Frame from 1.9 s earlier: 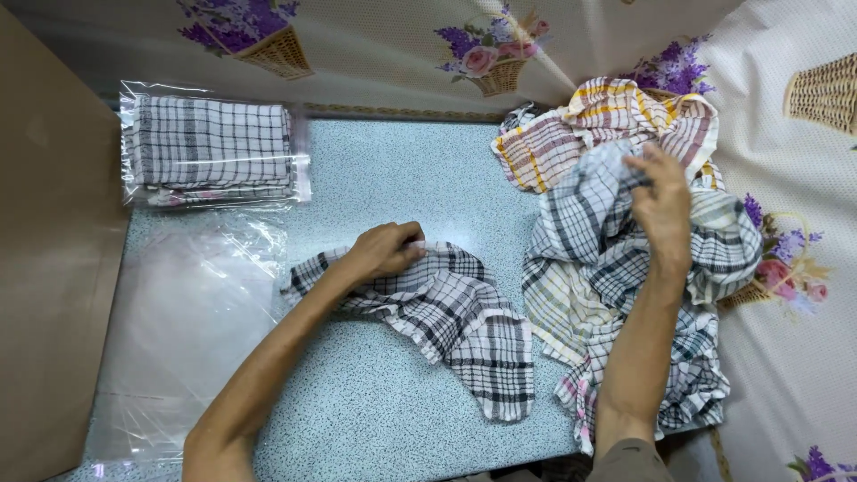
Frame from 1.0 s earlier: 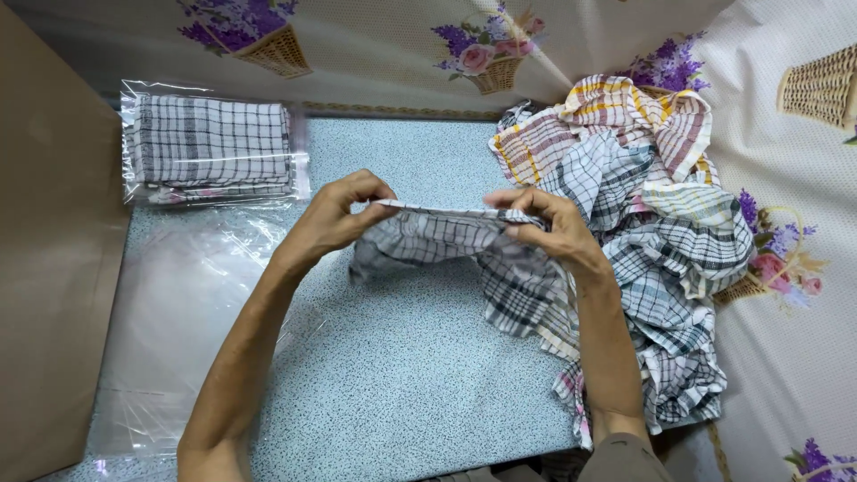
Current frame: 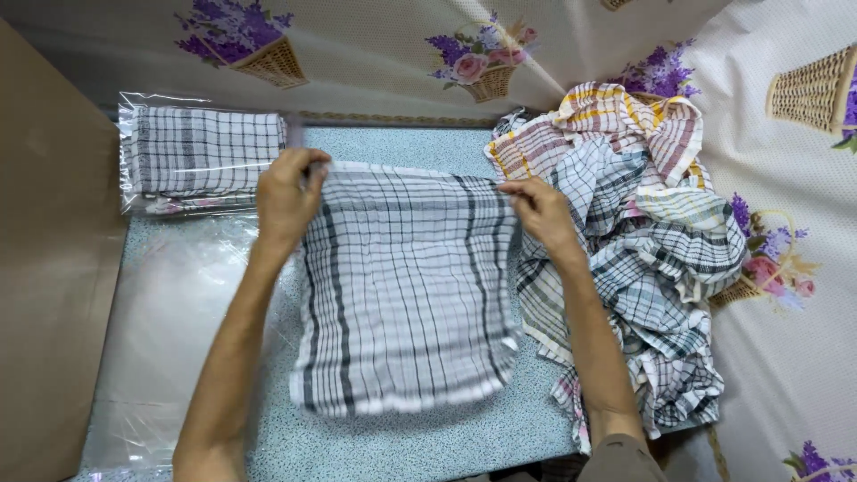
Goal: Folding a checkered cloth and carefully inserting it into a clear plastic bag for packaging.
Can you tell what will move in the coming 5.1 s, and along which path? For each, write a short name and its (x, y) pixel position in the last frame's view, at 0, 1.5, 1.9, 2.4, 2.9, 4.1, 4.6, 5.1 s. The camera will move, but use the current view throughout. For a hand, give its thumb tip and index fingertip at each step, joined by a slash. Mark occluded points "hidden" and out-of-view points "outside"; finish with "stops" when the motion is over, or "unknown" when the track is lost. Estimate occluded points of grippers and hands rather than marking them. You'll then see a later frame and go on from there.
black and white checkered cloth: (406, 288) (419, 270) (422, 269) (424, 253) (420, 256) (410, 240) (423, 214) (419, 206)
left hand: (322, 171)/(327, 159) (387, 217)/(374, 190) (392, 220)/(375, 193) (404, 229)/(390, 197) (397, 230)/(402, 223) (479, 314)/(461, 301) (343, 217)/(353, 204) (333, 193)/(332, 190)
right hand: (509, 204)/(499, 194) (465, 207)/(476, 187) (494, 196)/(496, 177) (492, 214)/(491, 192) (484, 220)/(471, 216) (502, 211)/(496, 198) (525, 169)/(514, 162) (516, 159)/(501, 155)

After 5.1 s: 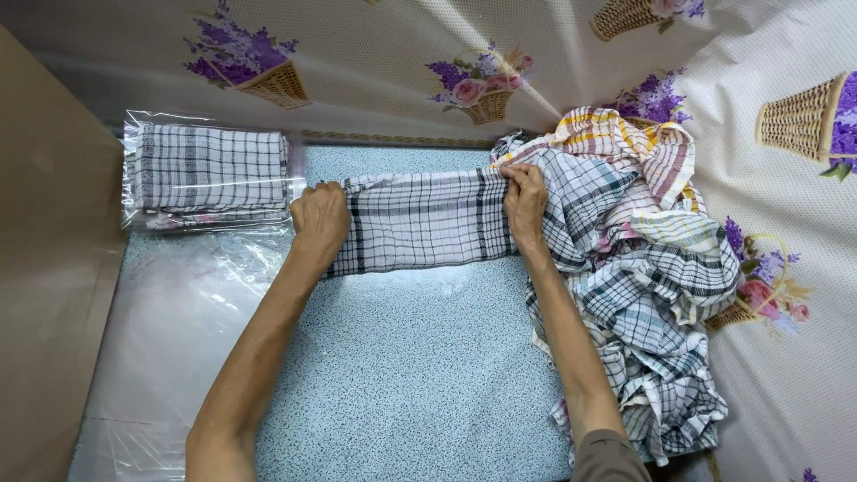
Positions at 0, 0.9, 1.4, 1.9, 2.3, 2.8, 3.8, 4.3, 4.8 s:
black and white checkered cloth: (418, 222) (408, 218) (413, 214) (416, 216) (416, 215) (425, 214) (377, 265) (404, 274) (402, 271)
left hand: (332, 209)/(332, 206) (431, 233)/(430, 205) (383, 201)/(366, 177) (377, 203)/(364, 180) (345, 191)/(352, 163) (346, 180)/(352, 171) (419, 217)/(407, 191) (390, 209)/(378, 187) (363, 183)/(360, 172)
right hand: (513, 178)/(499, 173) (422, 195)/(421, 171) (453, 196)/(467, 172) (470, 195)/(469, 179) (487, 184)/(471, 165) (513, 184)/(507, 168) (440, 215)/(434, 207) (439, 212)/(433, 201) (435, 183)/(433, 176)

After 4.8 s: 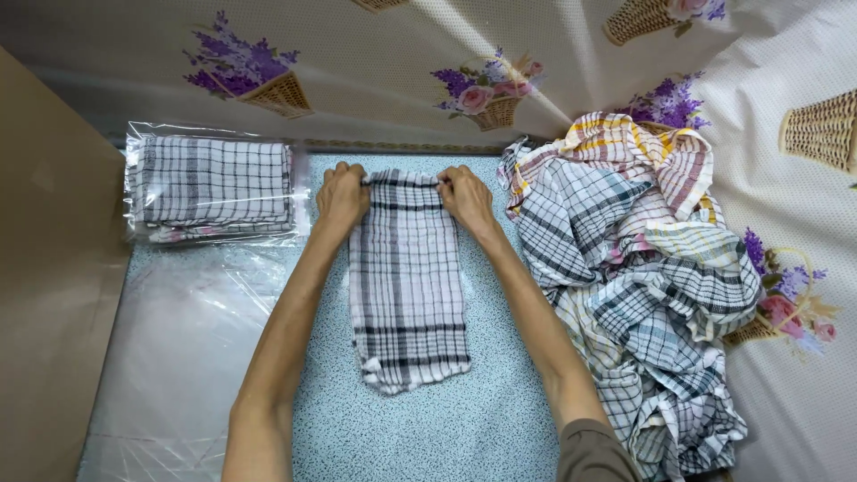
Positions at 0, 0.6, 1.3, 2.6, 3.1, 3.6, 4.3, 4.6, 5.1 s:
black and white checkered cloth: (407, 281) (407, 280) (406, 276) (403, 250) (398, 234) (402, 223) (404, 226) (406, 222) (397, 218)
left hand: (367, 191)/(364, 181) (353, 213)/(372, 209) (415, 231)/(407, 202) (393, 235)/(401, 224) (377, 225)/(376, 191) (359, 205)/(369, 178) (370, 199)/(374, 191) (373, 189)/(375, 170) (399, 228)/(389, 197)
right hand: (440, 191)/(439, 183) (457, 212)/(450, 210) (432, 216)/(416, 206) (421, 240)/(418, 240) (443, 215)/(440, 201) (436, 199)/(432, 186) (445, 204)/(441, 197) (449, 199)/(445, 178) (378, 225)/(382, 190)

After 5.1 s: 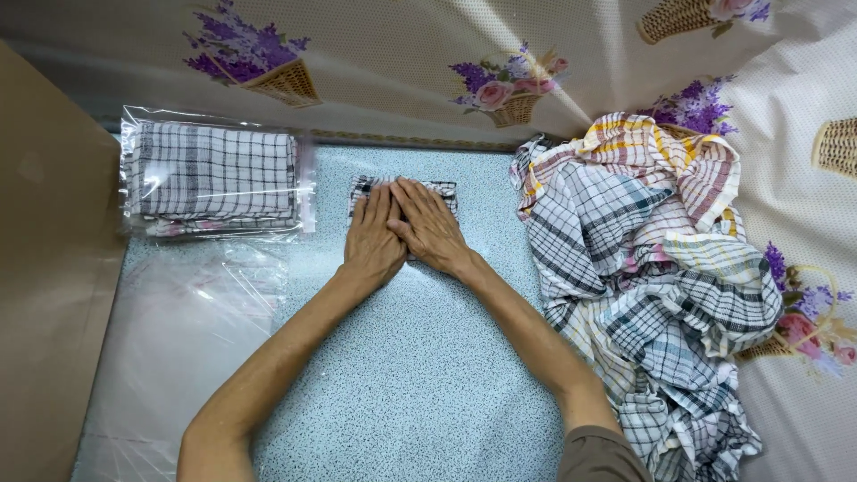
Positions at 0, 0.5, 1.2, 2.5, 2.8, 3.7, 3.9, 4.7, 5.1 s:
black and white checkered cloth: (404, 217) (403, 220) (466, 258) (481, 282) stops
clear plastic bag: hidden hidden hidden hidden hidden (191, 376) (190, 378) (245, 334) (386, 225)
left hand: (407, 228)/(397, 194) (407, 231)/(398, 194) (476, 274)/(467, 234) (284, 375)/(260, 321) (276, 367)/(252, 316) (218, 417)/(169, 384) (217, 420)/(195, 382) (284, 309)/(294, 302) (417, 243)/(418, 245)
right hand: (386, 225)/(390, 187) (387, 231)/(389, 191) (451, 276)/(454, 235) (424, 270)/(429, 226) (424, 269)/(428, 226) (423, 269)/(426, 227) (423, 268)/(426, 226) (426, 262)/(431, 229) (437, 251)/(445, 222)

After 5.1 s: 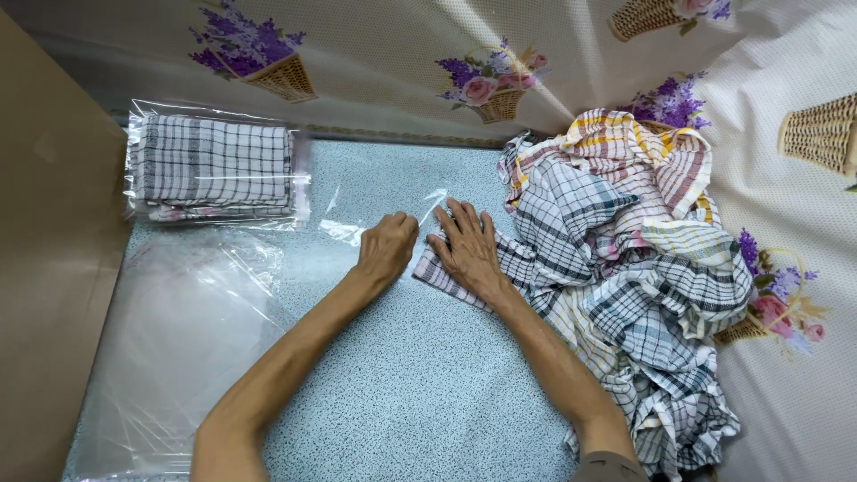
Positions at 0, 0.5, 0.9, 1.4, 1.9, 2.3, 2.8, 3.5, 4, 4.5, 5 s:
clear plastic bag: (379, 214) (420, 212) (442, 201) (455, 187) (439, 183) (432, 185) (418, 180) (411, 201) (401, 201) (405, 195) (397, 193)
left hand: (409, 231)/(409, 234) (436, 243)/(436, 243) (418, 232)/(423, 230) (394, 203)/(399, 205) (422, 235)/(430, 217) (425, 235)/(428, 232) (451, 264)/(447, 251) (407, 212)/(385, 180) (430, 243)/(432, 204) (422, 253)/(429, 225) (434, 244)/(426, 227)
right hand: (426, 236)/(435, 211) (486, 204)/(463, 202) (508, 200)/(486, 200) (444, 228)/(447, 205) (431, 245)/(437, 217) (445, 231)/(441, 224) (471, 222)/(463, 214) (441, 232)/(430, 223) (434, 233)/(430, 231) (450, 222)/(449, 213) (444, 222)/(442, 217)

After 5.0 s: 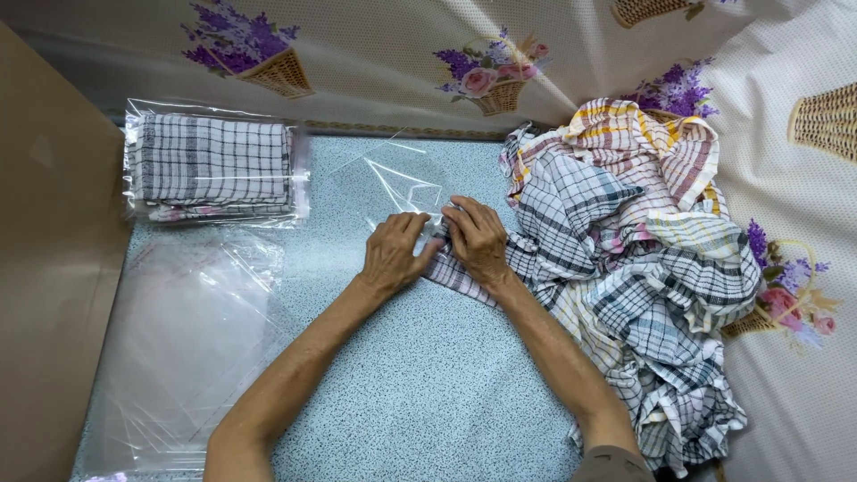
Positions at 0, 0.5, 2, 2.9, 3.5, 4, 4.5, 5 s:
clear plastic bag: (398, 187) (390, 193) (367, 185) (383, 190) stops
left hand: (435, 239)/(427, 221) (432, 243)/(435, 230) (400, 218)/(402, 220) (413, 233)/(412, 234) stops
right hand: (446, 216)/(443, 211) (453, 213)/(451, 209) (476, 214)/(471, 212) (461, 223)/(456, 214) (438, 242)/(434, 240) (429, 247)/(423, 236) stops

